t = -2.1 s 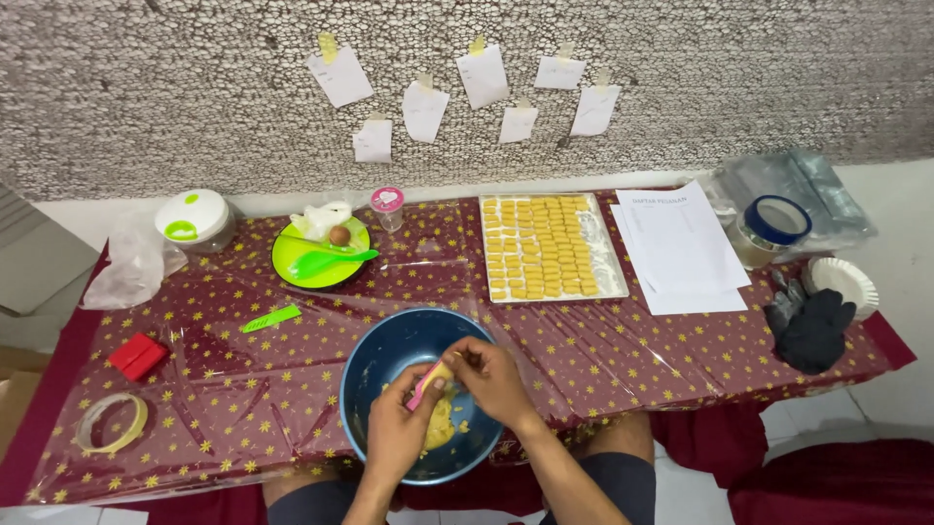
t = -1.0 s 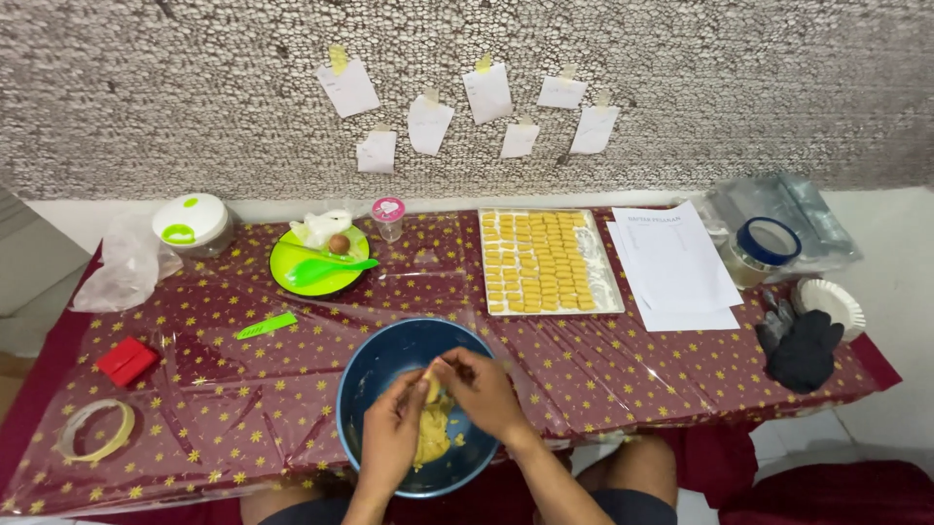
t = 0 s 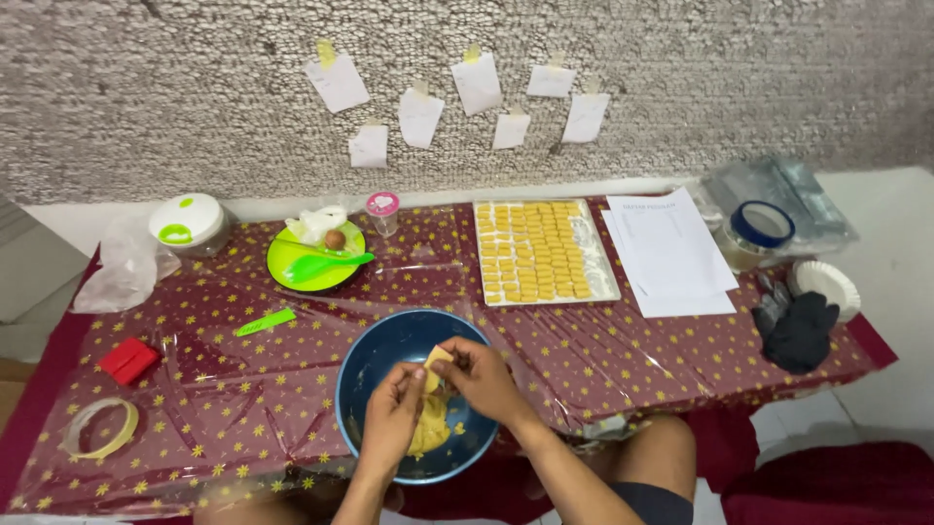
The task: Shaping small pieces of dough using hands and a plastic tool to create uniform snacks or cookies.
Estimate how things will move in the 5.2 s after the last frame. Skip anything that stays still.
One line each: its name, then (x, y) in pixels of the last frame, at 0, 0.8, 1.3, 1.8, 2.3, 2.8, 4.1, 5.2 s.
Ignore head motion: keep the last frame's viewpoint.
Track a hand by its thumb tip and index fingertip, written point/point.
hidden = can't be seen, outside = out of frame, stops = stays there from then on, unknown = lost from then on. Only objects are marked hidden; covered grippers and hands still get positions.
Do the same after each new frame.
pink ridged plastic shaping tool: (433, 367) (426, 371) (430, 380) (426, 371) (402, 368) (405, 361) (422, 365) (428, 367)
small piece of yellow dough: (436, 362) (427, 363) (433, 370) (429, 363) (405, 355) (407, 353) (423, 358) (431, 357)
left hand: (422, 372)/(432, 382) (411, 368)/(425, 361) (416, 373)/(429, 385) (413, 368)/(433, 368) (383, 360)/(404, 351) (393, 363)/(410, 361) (416, 372)/(431, 361) (420, 388)/(424, 349)
right hand: (430, 363)/(430, 365) (424, 391)/(422, 332) (431, 384)/(425, 342) (432, 371)/(426, 336) (424, 380)/(420, 383) (420, 382)/(418, 392) (420, 384)/(419, 335) (427, 370)/(428, 335)

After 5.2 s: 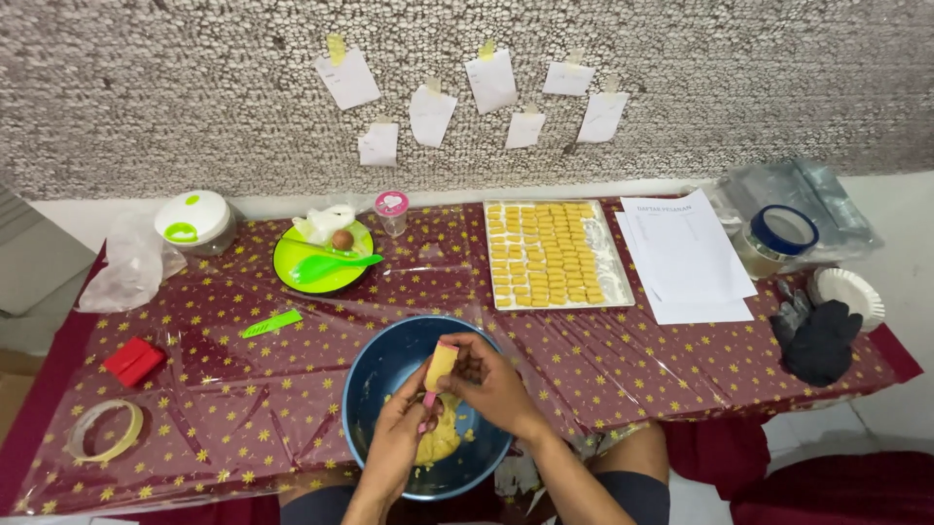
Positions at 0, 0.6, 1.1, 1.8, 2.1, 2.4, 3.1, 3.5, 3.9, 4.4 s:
right hand: (437, 381)/(439, 344) (433, 388)/(443, 342) (434, 378)/(442, 339) (434, 380)/(444, 341) (433, 383)/(444, 341) (438, 377)/(447, 343) (444, 374)/(451, 339) (445, 368)/(452, 338) stops

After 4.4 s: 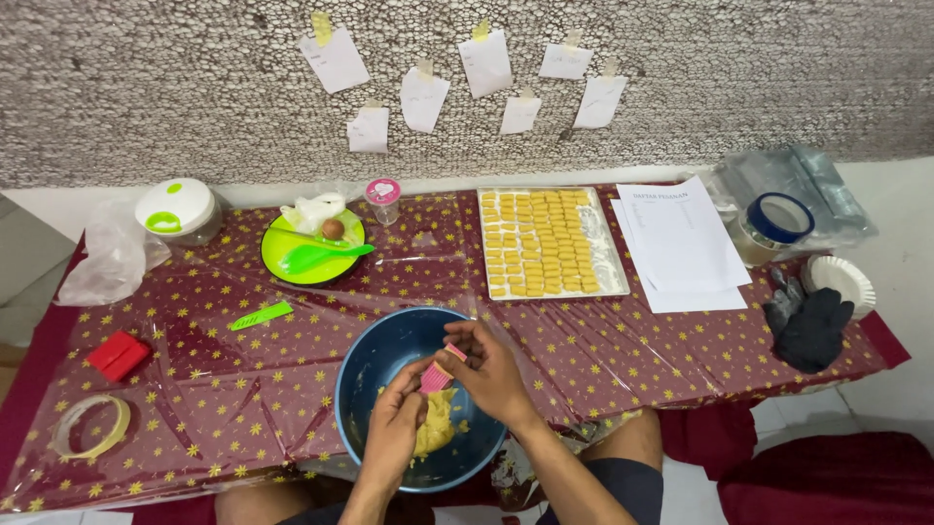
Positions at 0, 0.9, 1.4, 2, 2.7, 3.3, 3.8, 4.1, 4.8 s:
pink ridged plastic shaping tool: (436, 375) (436, 376) (437, 378) (435, 381) (432, 369) (436, 372) (429, 371) (439, 376) (406, 383)
small piece of yellow dough: (448, 359) (450, 365) (453, 369) (455, 370) (447, 354) (457, 357) (452, 349) (466, 358) (590, 255)
left hand: (421, 393)/(436, 357) (419, 394)/(438, 360) (421, 397)/(438, 363) (419, 395)/(438, 367) (422, 385)/(434, 356) (424, 384)/(437, 357) (418, 393)/(432, 355) (423, 394)/(437, 364) (389, 404)/(401, 366)
right hand: (440, 356)/(444, 331) (449, 349)/(444, 332) (444, 349)/(440, 335) (444, 346)/(437, 340) (449, 344)/(441, 342) (455, 337)/(449, 349) (446, 351)/(444, 332) (469, 357)/(454, 356) (594, 255)/(586, 258)

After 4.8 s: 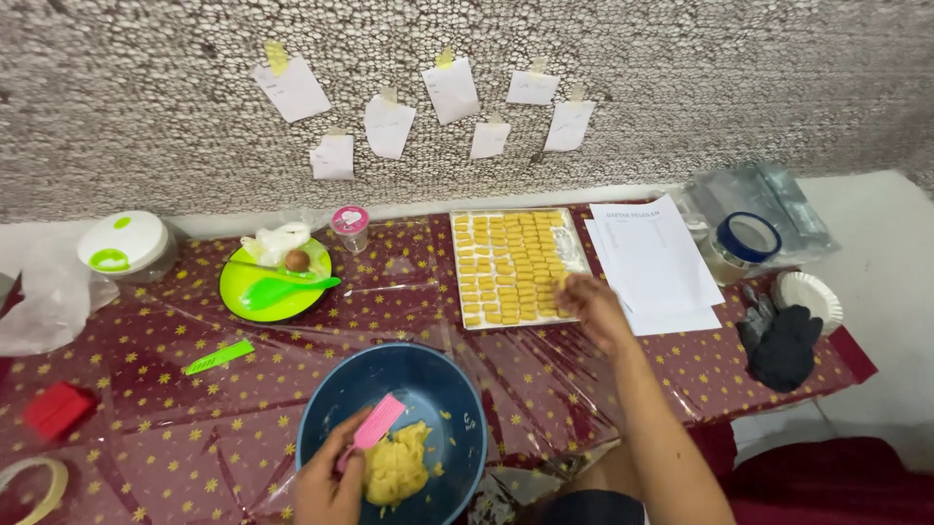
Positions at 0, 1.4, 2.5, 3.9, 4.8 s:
pink ridged plastic shaping tool: (374, 427) (362, 434) (353, 386) (393, 427) (375, 418)
small piece of yellow dough: (562, 284) (540, 225) (554, 233) stops
left hand: (355, 453)/(368, 410) (350, 457)/(353, 424) (341, 412)/(344, 380) (401, 434)/(396, 453) (393, 406)/(397, 429)
right hand: (568, 280)/(560, 284) (542, 232)/(539, 220) (427, 426)/(385, 418) (403, 398)/(395, 405) (378, 416)/(378, 406)

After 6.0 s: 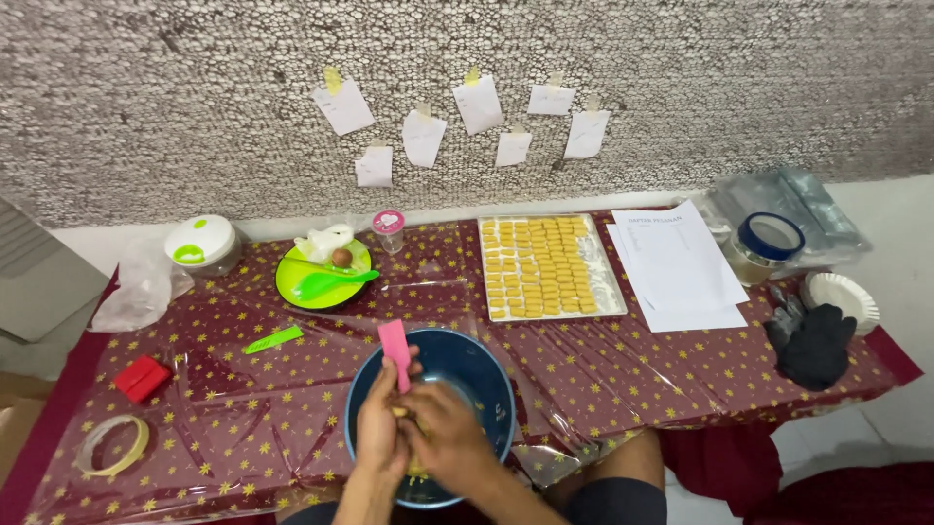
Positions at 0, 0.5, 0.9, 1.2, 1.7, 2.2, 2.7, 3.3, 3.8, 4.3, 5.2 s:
pink ridged plastic shaping tool: (395, 351) (420, 353) (401, 357) (386, 361) (377, 366) (452, 392) (376, 379) (393, 360) (456, 399) (374, 366) (381, 371)
left hand: (384, 363)/(406, 351) (418, 478)/(438, 438) unknown
right hand: (410, 419)/(397, 397) (384, 468)/(353, 402) (332, 488)/(281, 443) (351, 469)/(315, 404) (371, 470)/(322, 410) (407, 451)/(357, 352) (360, 496)/(321, 419) (384, 502)/(345, 401) (359, 482)/(335, 380) (345, 488)/(313, 415) (355, 509)/(313, 414)

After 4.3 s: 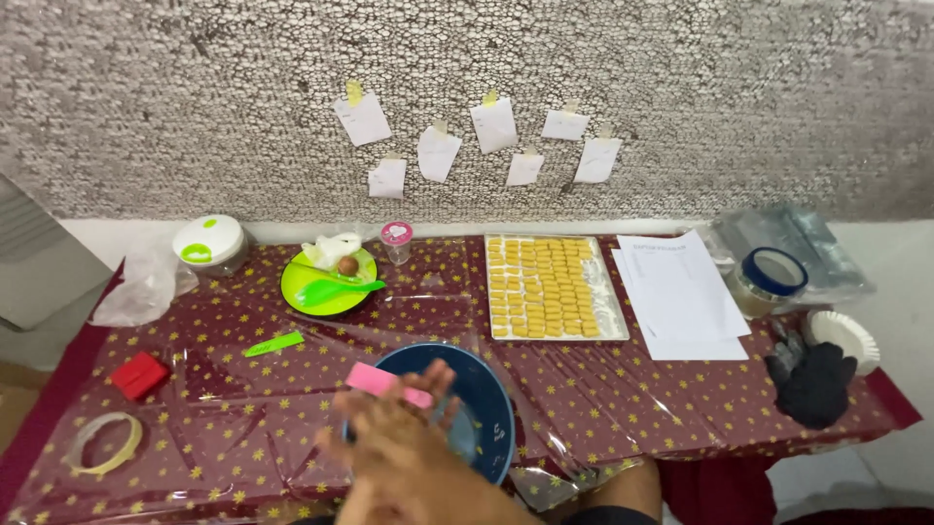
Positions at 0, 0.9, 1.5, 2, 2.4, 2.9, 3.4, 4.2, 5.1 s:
pink ridged plastic shaping tool: (384, 385) (389, 390) (388, 373) (397, 388) (381, 390) (371, 383) (422, 387) (435, 399) (437, 403)
small piece of yellow dough: hidden hidden hidden hidden (431, 426) (404, 419) (435, 394) (429, 406) (431, 410)
left hand: (333, 446)/(381, 409) (387, 405)/(431, 393) (361, 392)/(466, 343) (444, 385)/(507, 369) (395, 378)/(419, 370) (390, 379)/(417, 365) (412, 411)/(423, 413) (423, 409)/(435, 422) (421, 413)/(432, 398)
right hand: (354, 514)/(325, 434) outside/(325, 433) (406, 453)/(378, 349) (389, 462)/(357, 376) (488, 355)/(444, 354) (406, 428)/(398, 406) (438, 404)/(431, 387) (430, 416)/(430, 375) (431, 426)/(432, 379)

